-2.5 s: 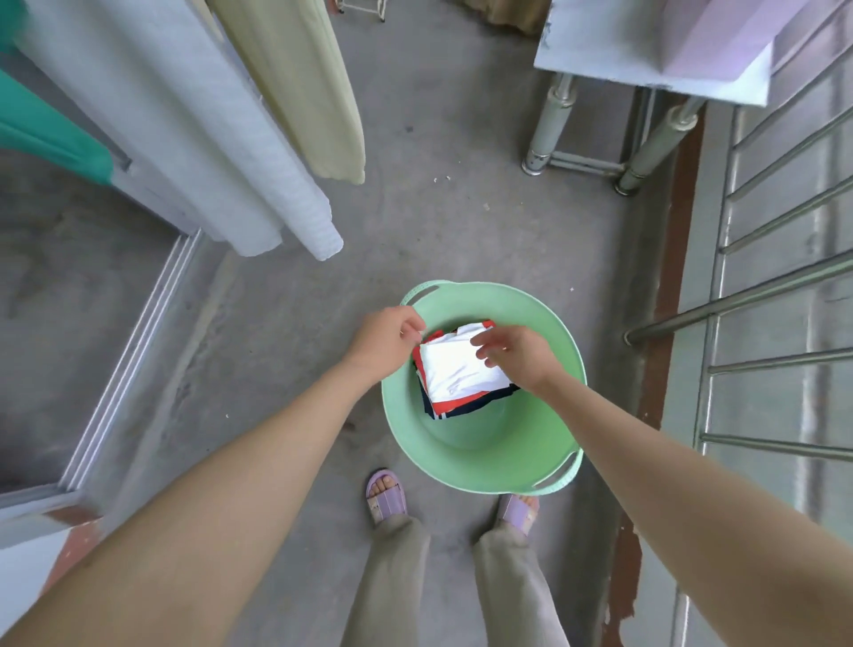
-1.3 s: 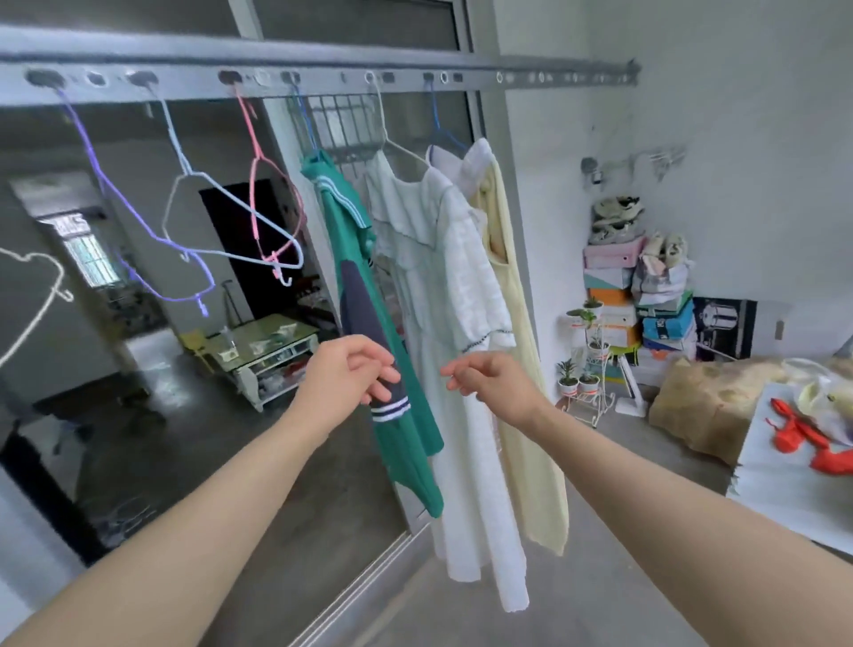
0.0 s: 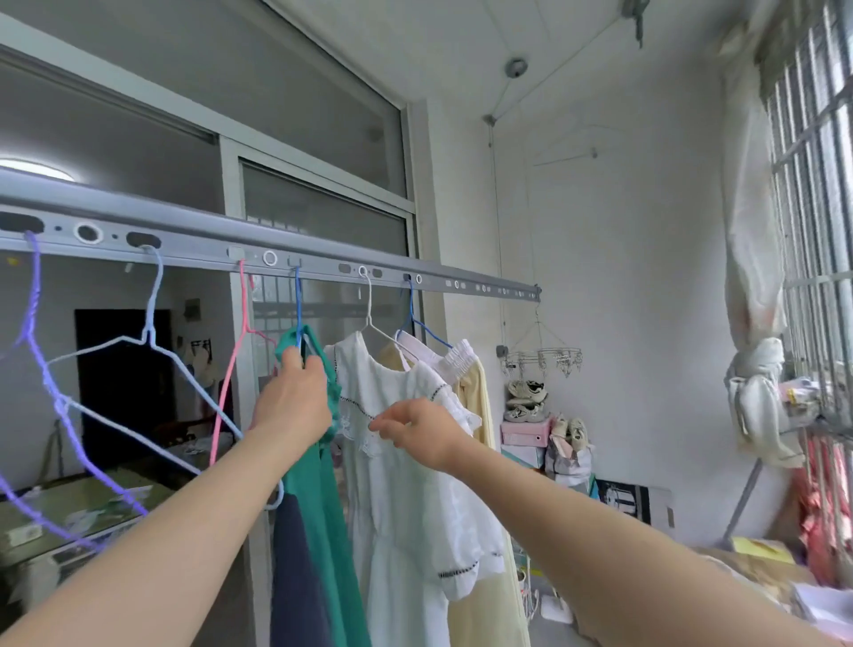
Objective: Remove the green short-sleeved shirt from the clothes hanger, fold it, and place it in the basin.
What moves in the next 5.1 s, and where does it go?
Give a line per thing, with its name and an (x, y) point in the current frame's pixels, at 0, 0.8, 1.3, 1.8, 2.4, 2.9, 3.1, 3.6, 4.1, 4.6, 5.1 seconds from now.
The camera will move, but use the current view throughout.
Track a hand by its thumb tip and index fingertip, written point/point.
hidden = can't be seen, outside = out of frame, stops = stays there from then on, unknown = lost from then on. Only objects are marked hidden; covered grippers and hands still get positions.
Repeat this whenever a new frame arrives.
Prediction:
green polo shirt with navy sleeves: (313, 514) (273, 520) (273, 528) (278, 531) (315, 619) outside outside outside outside outside outside
dark blue wire hanger: (300, 327) (300, 327) (276, 377) (305, 351) (327, 377) stops
left hand: (300, 398)/(309, 384) (224, 440)/(222, 420) (158, 497)/(191, 482) (229, 455)/(252, 446) (323, 513)/(342, 519) (443, 596)/(457, 598) (461, 622)/(476, 623) outside outside outside outside
right hand: (377, 419)/(375, 428) (214, 387)/(212, 401) (243, 378)/(240, 387) (306, 359)/(278, 358) (382, 520)/(378, 506) outside outside (715, 644)/outside (707, 622)/outside outside outside

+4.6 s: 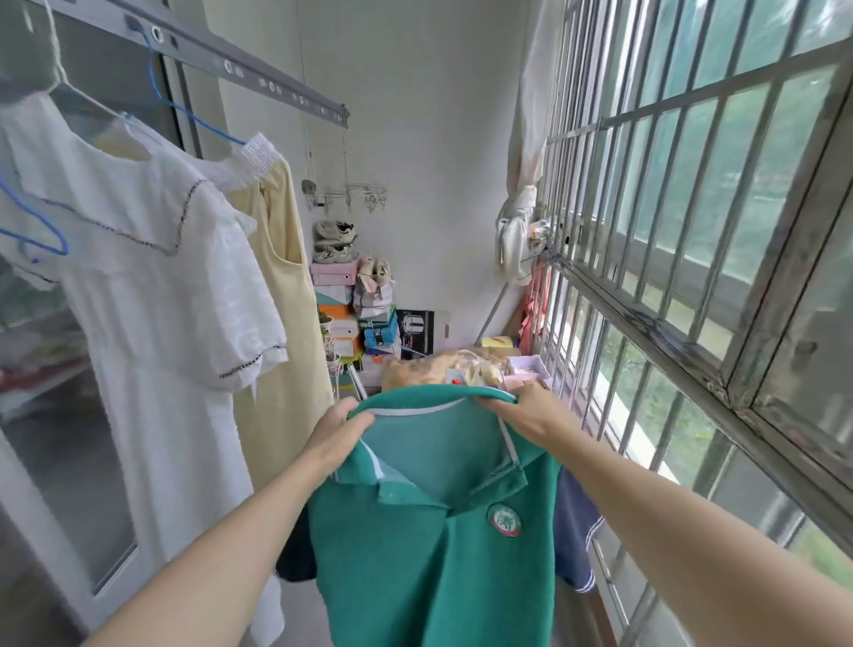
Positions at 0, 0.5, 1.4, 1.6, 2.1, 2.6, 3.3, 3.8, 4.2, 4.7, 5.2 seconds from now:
green polo shirt with navy sleeves: (437, 527) (435, 539) (402, 541) (401, 536) (403, 537) (405, 543) (414, 543) (417, 557) (425, 560) (428, 557) (433, 559)
left hand: (376, 415)/(371, 419) (358, 474)/(378, 447) (308, 436)/(284, 450) (298, 442)/(284, 457) (310, 444)/(318, 433) (331, 455)/(337, 442) (357, 444)/(337, 451) (367, 451)/(360, 462) (413, 447)/(413, 448) (441, 475)/(434, 440) (422, 451)/(422, 417)
right hand: (471, 390)/(497, 411) (489, 458)/(496, 445) (500, 433)/(511, 456) (498, 430)/(508, 446) (507, 441)/(497, 436) (473, 465)/(477, 458) (487, 445)/(489, 448) (471, 443)/(470, 454) (433, 455)/(433, 461) (432, 452)/(427, 452) (454, 476)/(476, 450)

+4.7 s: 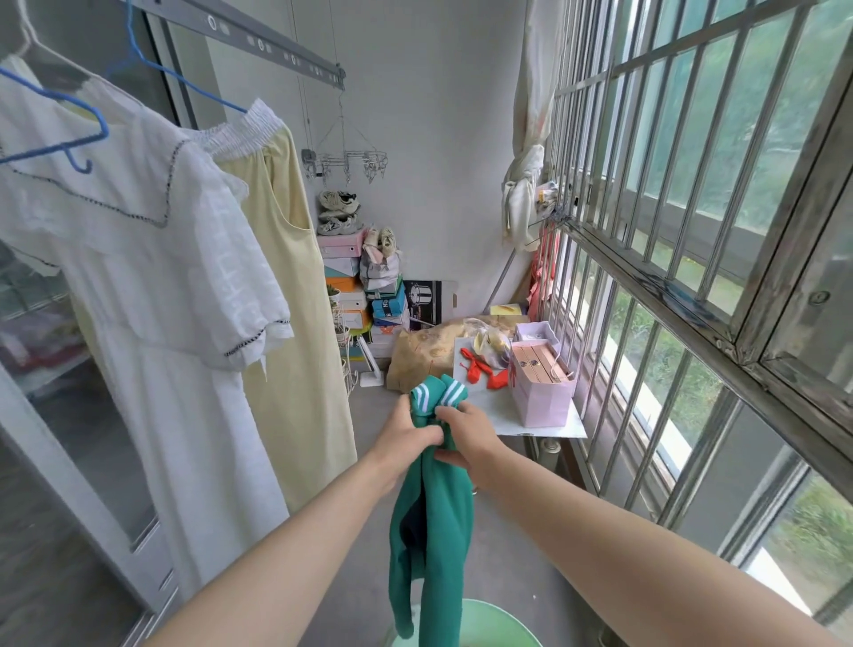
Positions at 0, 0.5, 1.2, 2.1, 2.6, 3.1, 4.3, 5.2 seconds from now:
green polo shirt with navy sleeves: (433, 507) (438, 508) (416, 510) (439, 533) (423, 533) (427, 555) (429, 526) (446, 525)
left hand: (444, 431)/(436, 399) (425, 409)/(423, 376) (406, 420)/(411, 386) (400, 454)/(400, 419) (391, 458)/(404, 437) (380, 482)/(384, 462) (401, 411)/(394, 399) (421, 481)/(421, 459)
right hand: (435, 410)/(430, 410) (457, 432)/(479, 407) (446, 487)/(434, 449) (480, 422)/(483, 445) (470, 501)/(457, 435) (452, 480)/(460, 467) (449, 482)/(437, 470) (462, 450)/(462, 453)

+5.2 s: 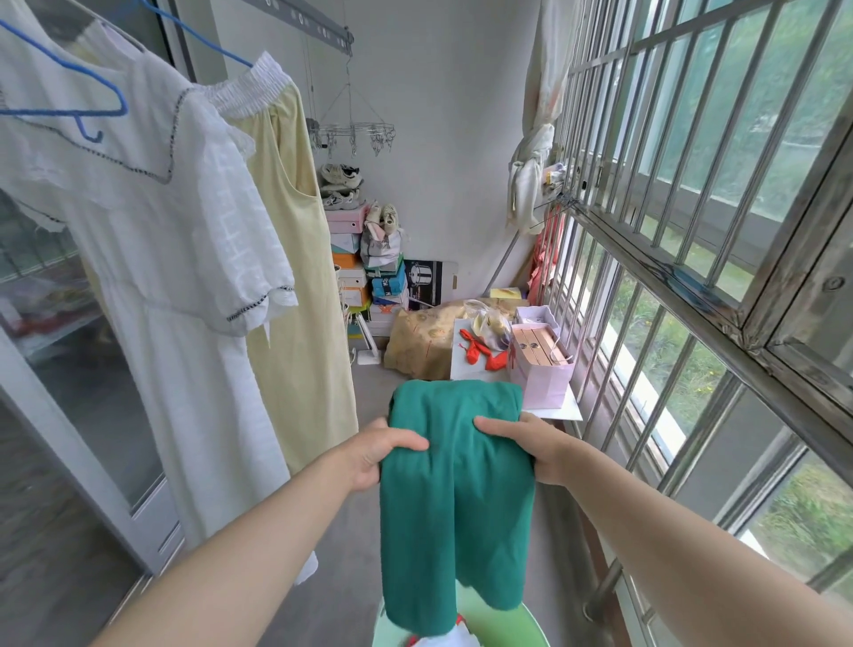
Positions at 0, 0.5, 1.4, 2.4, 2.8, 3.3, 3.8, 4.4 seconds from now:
green polo shirt with navy sleeves: (453, 494) (437, 531) (417, 549) (412, 553) (434, 528) (420, 489) (435, 462) (410, 431)
left hand: (430, 451)/(429, 431) (403, 465)/(383, 403) (401, 480)/(397, 459) (397, 500)/(396, 479) (364, 475)/(355, 466) (323, 451)/(339, 456) (356, 483)/(341, 472) (358, 419)/(394, 424)
right hand: (472, 422)/(470, 425) (454, 444)/(457, 446) (426, 447)/(417, 469) (430, 508)/(422, 494) (454, 469)/(444, 476) (458, 434)/(443, 440) (464, 419)/(458, 415) (441, 426)/(433, 416)

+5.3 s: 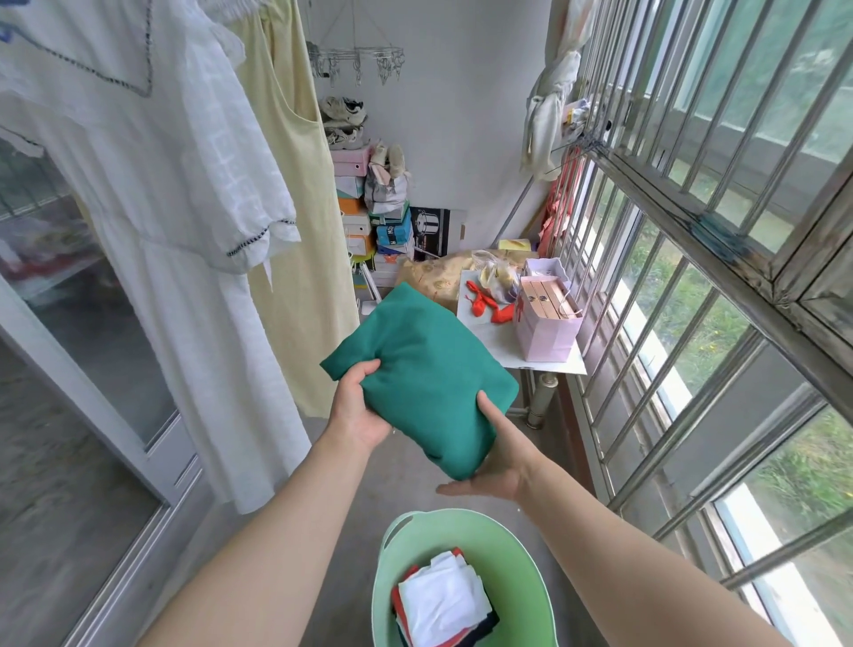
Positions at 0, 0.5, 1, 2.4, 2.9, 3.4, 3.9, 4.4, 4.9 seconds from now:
green polo shirt with navy sleeves: (424, 376) (426, 362) (414, 375) (501, 519) (472, 598) (448, 590) (437, 588) (437, 580) (437, 575)
left hand: (387, 360)/(394, 347) (381, 352)/(390, 333) (349, 371)/(367, 348) (449, 485)/(454, 492) (425, 568)/(434, 576) (407, 568)/(414, 577) (407, 580)/(406, 584) (413, 585)/(393, 564) (435, 597)/(414, 554)
right hand: (472, 392)/(452, 422) (482, 388)/(454, 398) (466, 397)/(458, 380) (543, 475)/(541, 479) (506, 556)/(507, 563) (474, 555)/(478, 560) (458, 566)/(464, 546) (456, 554)/(464, 553) (451, 582)/(440, 567)

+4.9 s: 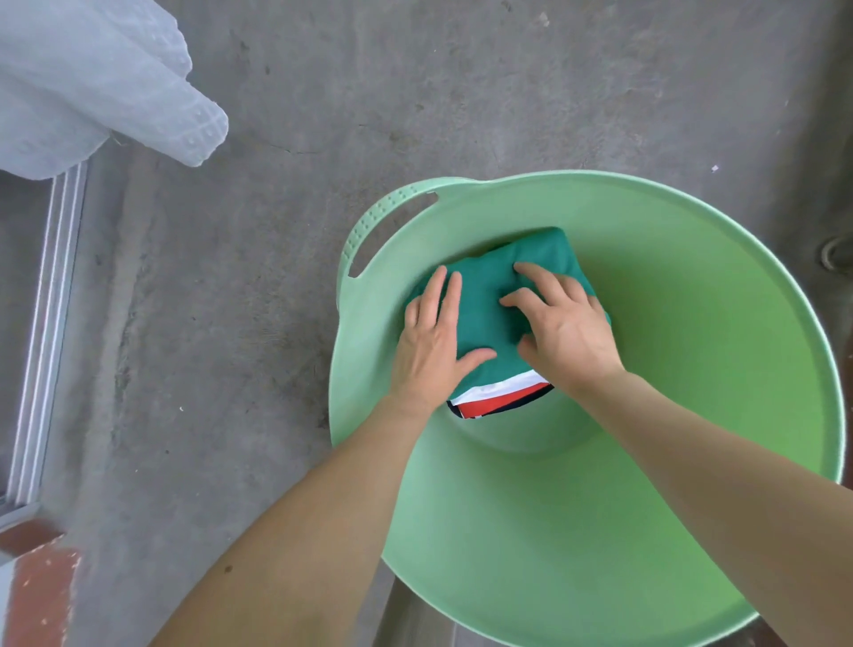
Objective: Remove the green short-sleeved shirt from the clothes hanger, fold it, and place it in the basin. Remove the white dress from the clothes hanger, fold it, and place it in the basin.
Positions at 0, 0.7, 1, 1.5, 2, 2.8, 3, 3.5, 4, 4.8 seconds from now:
green polo shirt with navy sleeves: (504, 310) (507, 328) (514, 340) (514, 340) (514, 340) (514, 340) hidden hidden hidden hidden
left hand: (492, 355)/(454, 274) (500, 372)/(475, 296) (495, 387)/(466, 305) (448, 395)/(425, 327) (344, 511)/(383, 456) unknown
right hand: (532, 336)/(512, 303) (531, 352)/(525, 319) (565, 356)/(539, 318) (593, 442)/(558, 420) outside unknown

